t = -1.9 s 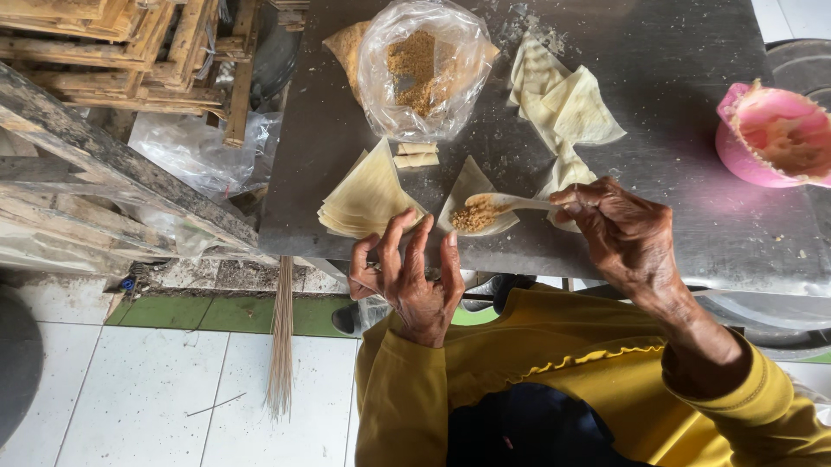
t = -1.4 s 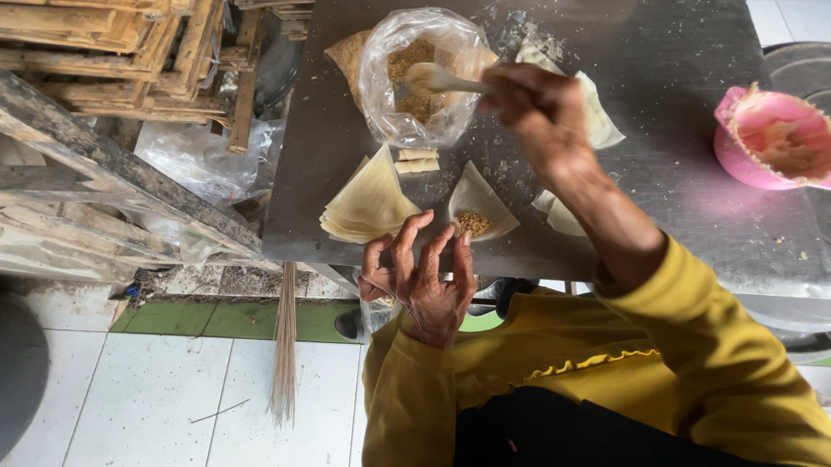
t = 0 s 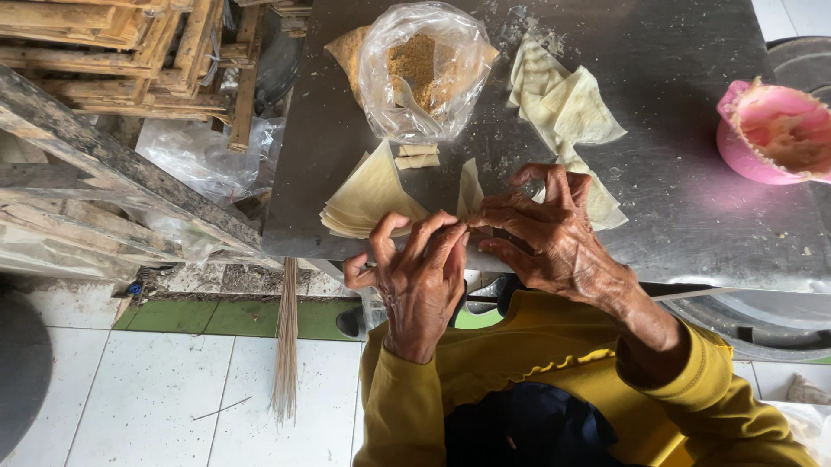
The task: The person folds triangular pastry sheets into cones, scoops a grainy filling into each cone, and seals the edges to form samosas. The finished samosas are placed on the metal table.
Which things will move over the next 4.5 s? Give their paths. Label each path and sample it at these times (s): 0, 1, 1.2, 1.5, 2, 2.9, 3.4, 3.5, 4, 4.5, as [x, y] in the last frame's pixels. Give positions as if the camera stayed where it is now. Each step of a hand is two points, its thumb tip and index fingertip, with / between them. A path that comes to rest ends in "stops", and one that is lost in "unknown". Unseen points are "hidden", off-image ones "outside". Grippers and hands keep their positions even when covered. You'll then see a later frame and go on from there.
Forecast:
triangular pastry sheet: [471, 201] [465, 205] [464, 205] [462, 203] [462, 204] [457, 200] [455, 198] [454, 197] [452, 195] [448, 194]
left hand: [465, 238]/[461, 228] [465, 235]/[461, 222] [462, 229]/[459, 219] [461, 232]/[463, 224] [463, 230]/[460, 220] [461, 230]/[456, 216] [455, 225]/[447, 210] [457, 224]/[449, 210] [449, 218]/[448, 205] [429, 235]/[440, 196]
right hand: [481, 254]/[476, 218] [481, 245]/[471, 225] [480, 233]/[477, 220] [472, 234]/[474, 217] [471, 239]/[475, 217] [465, 231]/[468, 211] [465, 224]/[465, 207] [467, 219]/[464, 204] [470, 208]/[462, 197] [473, 212]/[450, 185]

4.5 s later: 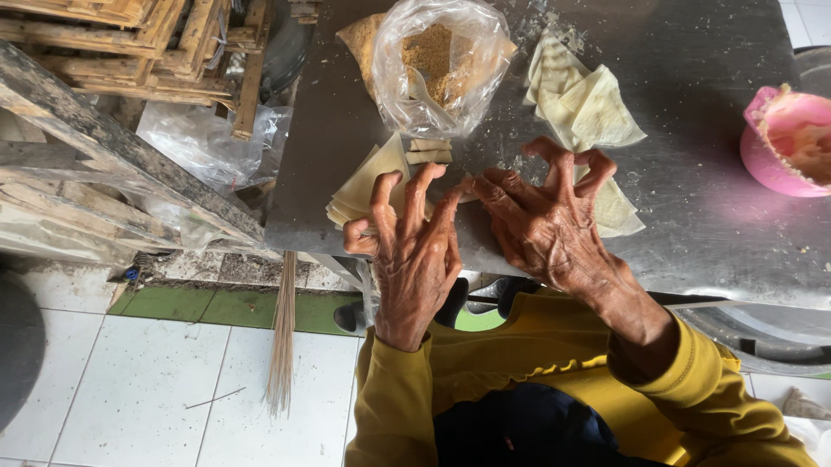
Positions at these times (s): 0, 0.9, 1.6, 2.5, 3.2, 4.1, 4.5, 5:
small white plastic spoon: [421, 91] [421, 91] [421, 91] [421, 91] [421, 91] [427, 90] [426, 86] [485, 79]
triangular pastry sheet: [467, 189] [440, 168] stops
triangular pastry sheet: hidden hidden [618, 206] [655, 159] [502, 166] [505, 201] stops
left hand: [442, 231]/[456, 191] [422, 232]/[393, 219] [443, 243]/[405, 222] [581, 253]/[565, 204] [561, 255]/[537, 205] [498, 255]/[479, 228] [501, 257]/[479, 228] [509, 255]/[454, 210]
right hand: [489, 208]/[468, 180] [469, 193]/[471, 134] [498, 201]/[480, 179] [696, 152]/[688, 169] [520, 173]/[520, 164] [439, 86]/[448, 97] [434, 66]/[424, 67] [536, 69]/[525, 69]

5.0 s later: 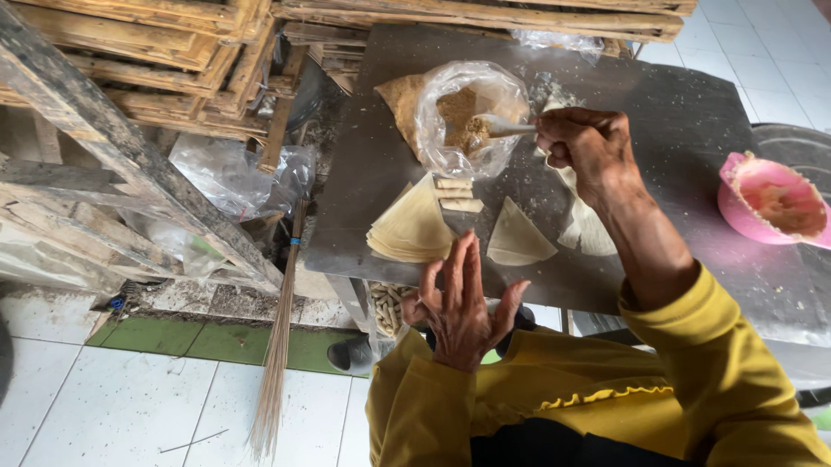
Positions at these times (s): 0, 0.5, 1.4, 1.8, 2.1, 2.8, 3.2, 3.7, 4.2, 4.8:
small white plastic spoon: [504, 128] [549, 216] [501, 119] [467, 139] stops
left hand: [525, 280]/[475, 238] [524, 273]/[486, 239] [512, 265]/[498, 249] [515, 264]/[518, 248] [516, 261]/[516, 245] [530, 259]/[516, 244] [535, 260]/[520, 245] [522, 259]/[516, 248] [516, 254]/[517, 247] [519, 267]/[519, 246]
right hand: [547, 123]/[538, 122] [593, 215]/[584, 207] [532, 172]/[518, 146] [567, 252]/[570, 239] [544, 253]/[549, 242] [542, 260]/[566, 225] [547, 247]/[555, 236] [541, 258]/[538, 242] [538, 264]/[536, 242] [526, 268]/[535, 248]

